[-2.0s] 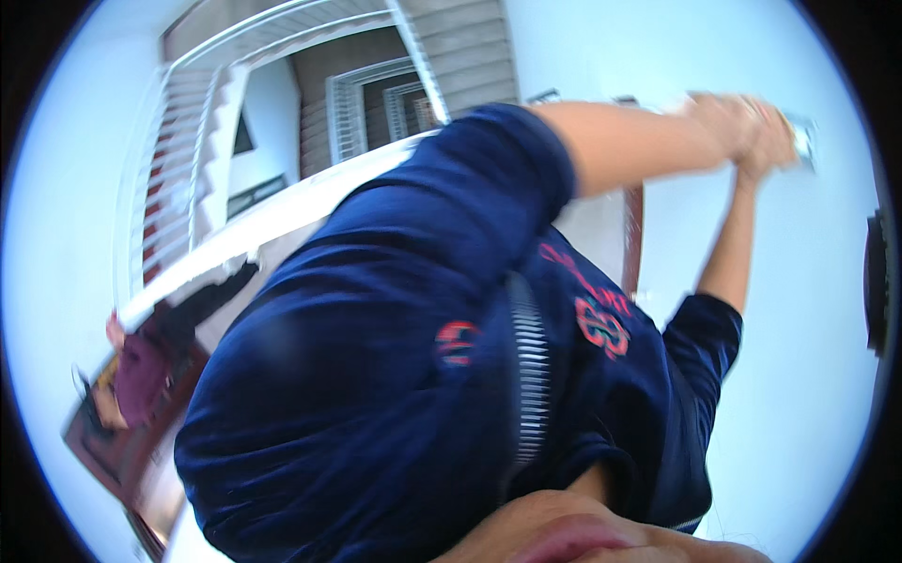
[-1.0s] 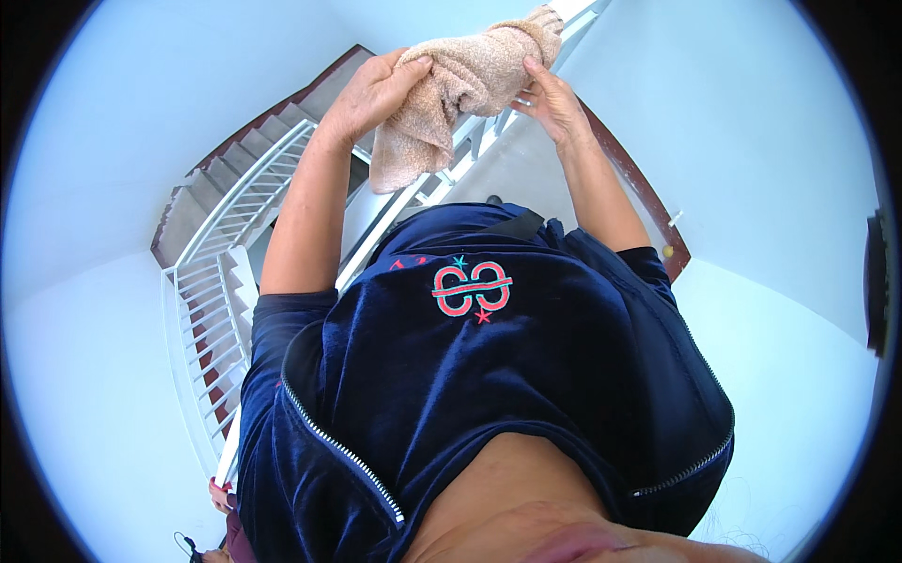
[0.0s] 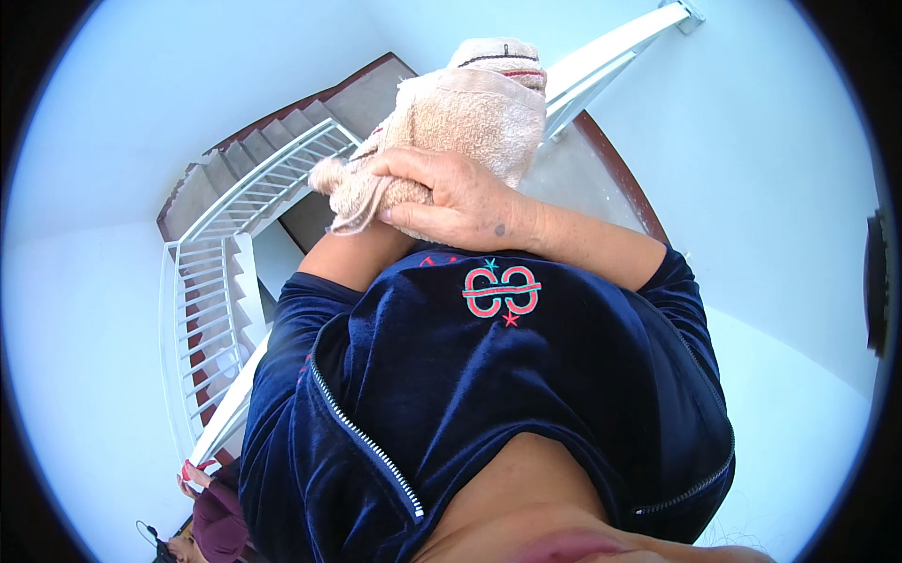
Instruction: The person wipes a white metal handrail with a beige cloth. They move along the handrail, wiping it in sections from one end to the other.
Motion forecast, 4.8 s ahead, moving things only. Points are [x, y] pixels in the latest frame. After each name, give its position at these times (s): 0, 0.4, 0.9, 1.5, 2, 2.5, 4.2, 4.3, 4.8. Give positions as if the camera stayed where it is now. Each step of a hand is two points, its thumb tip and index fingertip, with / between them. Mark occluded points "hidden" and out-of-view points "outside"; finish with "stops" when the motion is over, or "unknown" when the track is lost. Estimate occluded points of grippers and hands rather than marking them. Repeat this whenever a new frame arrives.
beige cloth: [458, 127] [497, 92] [512, 83] [550, 119] [551, 171] [577, 178] [518, 129] [514, 134] [527, 128]
left hand: [467, 89]/[517, 93] [409, 57]/[485, 48] [414, 89]/[443, 45] [464, 130]/[467, 87] [489, 177]/[494, 148] [537, 152]/[519, 150] [523, 154]/[502, 103] [522, 154]/[501, 105] [546, 125]/[525, 92]
right hand: [385, 215]/[363, 179] [580, 51]/[544, 36] [656, 76]/[602, 50] [613, 126]/[587, 90] [598, 159]/[595, 141] [636, 94]/[646, 62] [538, 101]/[530, 76] [520, 101]/[510, 79] [536, 80]/[527, 70]

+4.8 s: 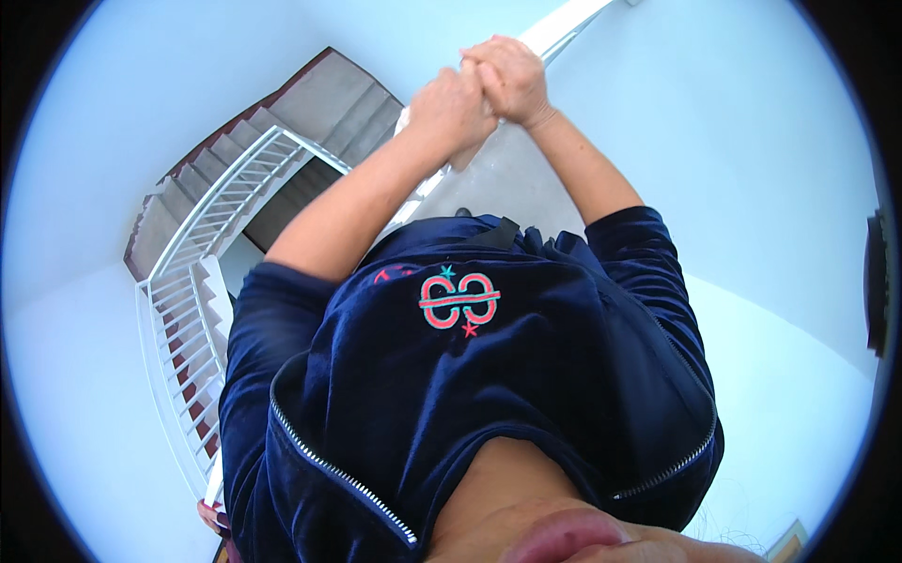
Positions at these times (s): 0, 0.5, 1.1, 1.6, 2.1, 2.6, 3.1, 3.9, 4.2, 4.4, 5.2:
beige cloth: [472, 120] [456, 108] [489, 82] [502, 76] [570, 19] [587, 16] [575, 17] [568, 23] outside [593, 11] [554, 43]
left hand: [493, 112]/[465, 78] [473, 114]/[449, 90] [516, 92]/[491, 66] [518, 91]/[501, 64] [588, 32]/[575, 21] [600, 26]/[575, 2] [583, 31]/[558, 7] [584, 31]/[556, 5] [600, 11]/outside [603, 16]/outside [561, 38]/[512, 9]
right hand: [477, 65]/[465, 55] [464, 78]/[454, 65] [472, 37]/[476, 45] [494, 34]/[490, 45] [557, 3]/outside outside outside outside outside outside outside

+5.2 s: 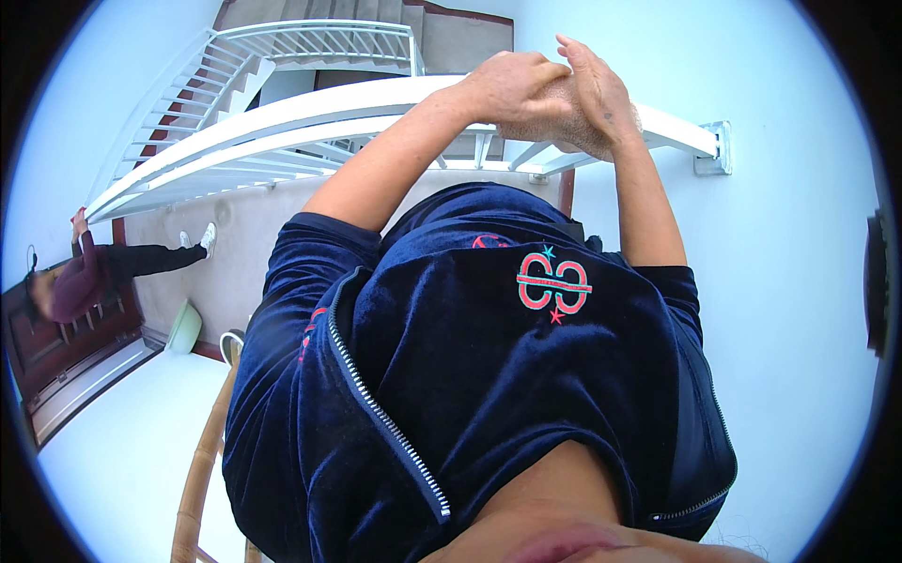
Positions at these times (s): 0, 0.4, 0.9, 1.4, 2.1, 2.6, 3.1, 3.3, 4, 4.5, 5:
beige cloth: [561, 120] [554, 111] [562, 107] [565, 107] [555, 180] [547, 136] [546, 135] [537, 134] [510, 128] [387, 129] [313, 141]
left hand: [567, 118]/[559, 68] [555, 87]/[513, 52] [544, 81]/[522, 43] [527, 80]/[535, 47] [520, 164]/[547, 165] [530, 123]/[531, 96] [585, 152]/[590, 111] [605, 157]/[610, 133] [575, 136]/[578, 113] [425, 138]/[417, 119] [306, 147]/[297, 134]
right hand: [573, 49]/[559, 39] [568, 58]/[560, 45] [612, 59]/[600, 47] [608, 88]/[616, 68] [601, 189]/[589, 179] [585, 129]/[588, 119] [584, 141]/[587, 134] [587, 145]/[592, 124] [602, 74]/[602, 85] [608, 72]/[606, 76] [614, 73]/[611, 75]

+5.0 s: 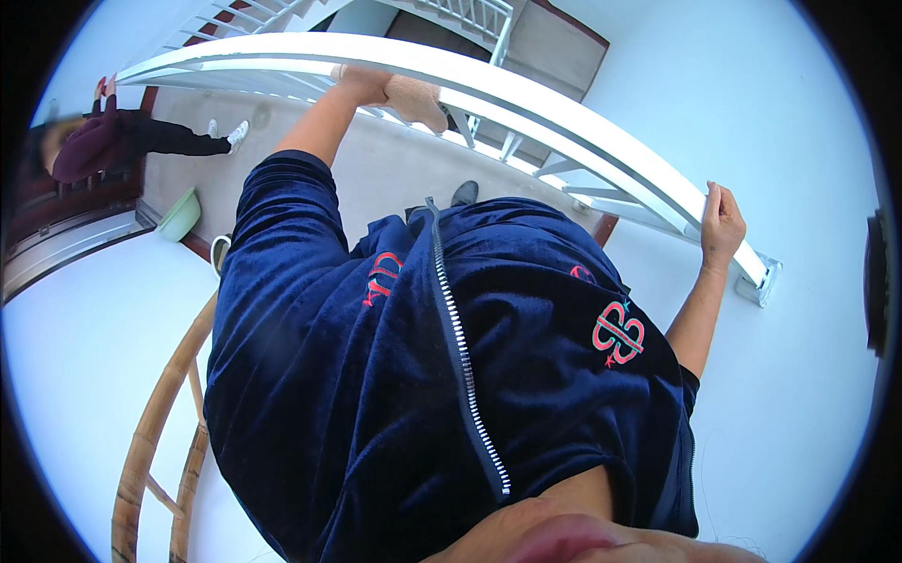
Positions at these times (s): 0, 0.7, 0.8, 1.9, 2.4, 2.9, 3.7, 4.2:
beige cloth: [400, 96] [521, 142] [555, 160] [654, 222] [587, 171] [500, 125] [418, 108] [527, 142]
left hand: [392, 98]/[387, 81] [530, 153]/[532, 139] [561, 174]/[562, 160] [672, 247]/[684, 226] [611, 192]/[623, 168] [500, 139]/[508, 114] [436, 106]/[436, 90] [548, 173]/[553, 163]

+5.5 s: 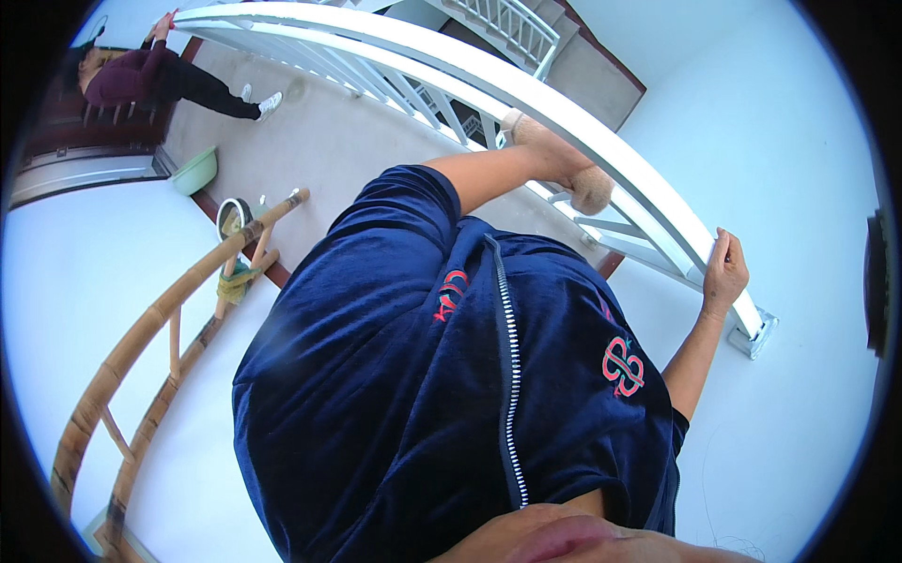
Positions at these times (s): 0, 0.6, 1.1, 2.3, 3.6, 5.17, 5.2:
beige cloth: [561, 160] [545, 158] [553, 174] [696, 264] [581, 150] [595, 159] [596, 158]
left hand: [575, 183]/[593, 161] [541, 114]/[550, 106] [513, 165]/[536, 164] [691, 266]/[712, 247] [584, 174]/[634, 146] [602, 197]/[624, 160] [605, 198]/[626, 163]
right hand: [723, 234]/[719, 230] [600, 207]/[611, 197] [577, 203]/[585, 179] [694, 290]/[730, 252] [720, 221]/[718, 224] stops

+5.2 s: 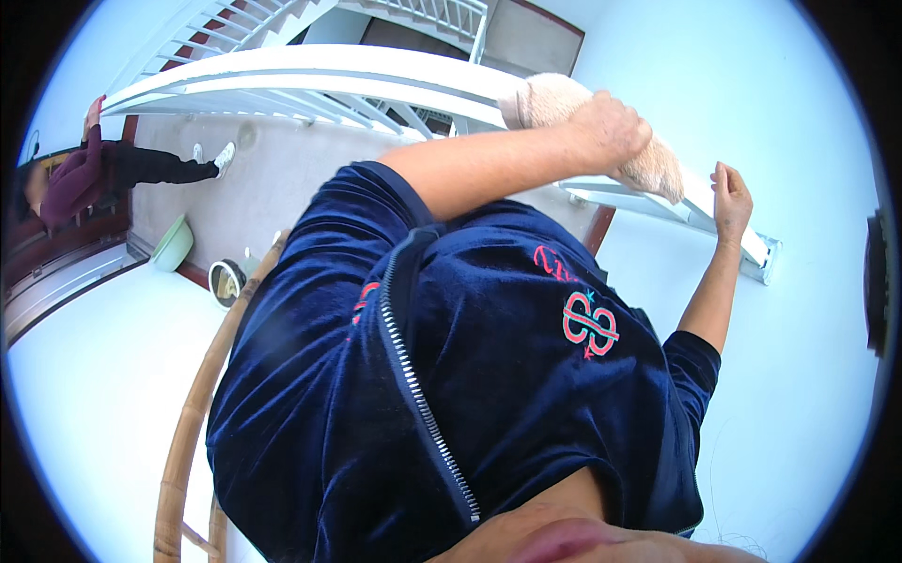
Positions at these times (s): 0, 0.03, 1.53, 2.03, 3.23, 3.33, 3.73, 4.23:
beige cloth: [595, 134] [596, 133] [392, 69] [516, 103] [363, 66] [378, 68] [470, 82] [579, 123]
left hand: [610, 170]/[623, 129] [614, 171]/[627, 131] [395, 90]/[414, 34] [531, 128]/[552, 78] [370, 87]/[378, 33] [387, 88]/[399, 35] [489, 108]/[498, 61] [596, 159]/[604, 108]
right hand: [719, 166]/[716, 166] [719, 165]/[715, 166] [721, 166]/[718, 166] [719, 165]/[716, 165] [720, 166]/[717, 166] [721, 166]/[718, 167] [718, 164]/[715, 164] [713, 155]/[719, 143]

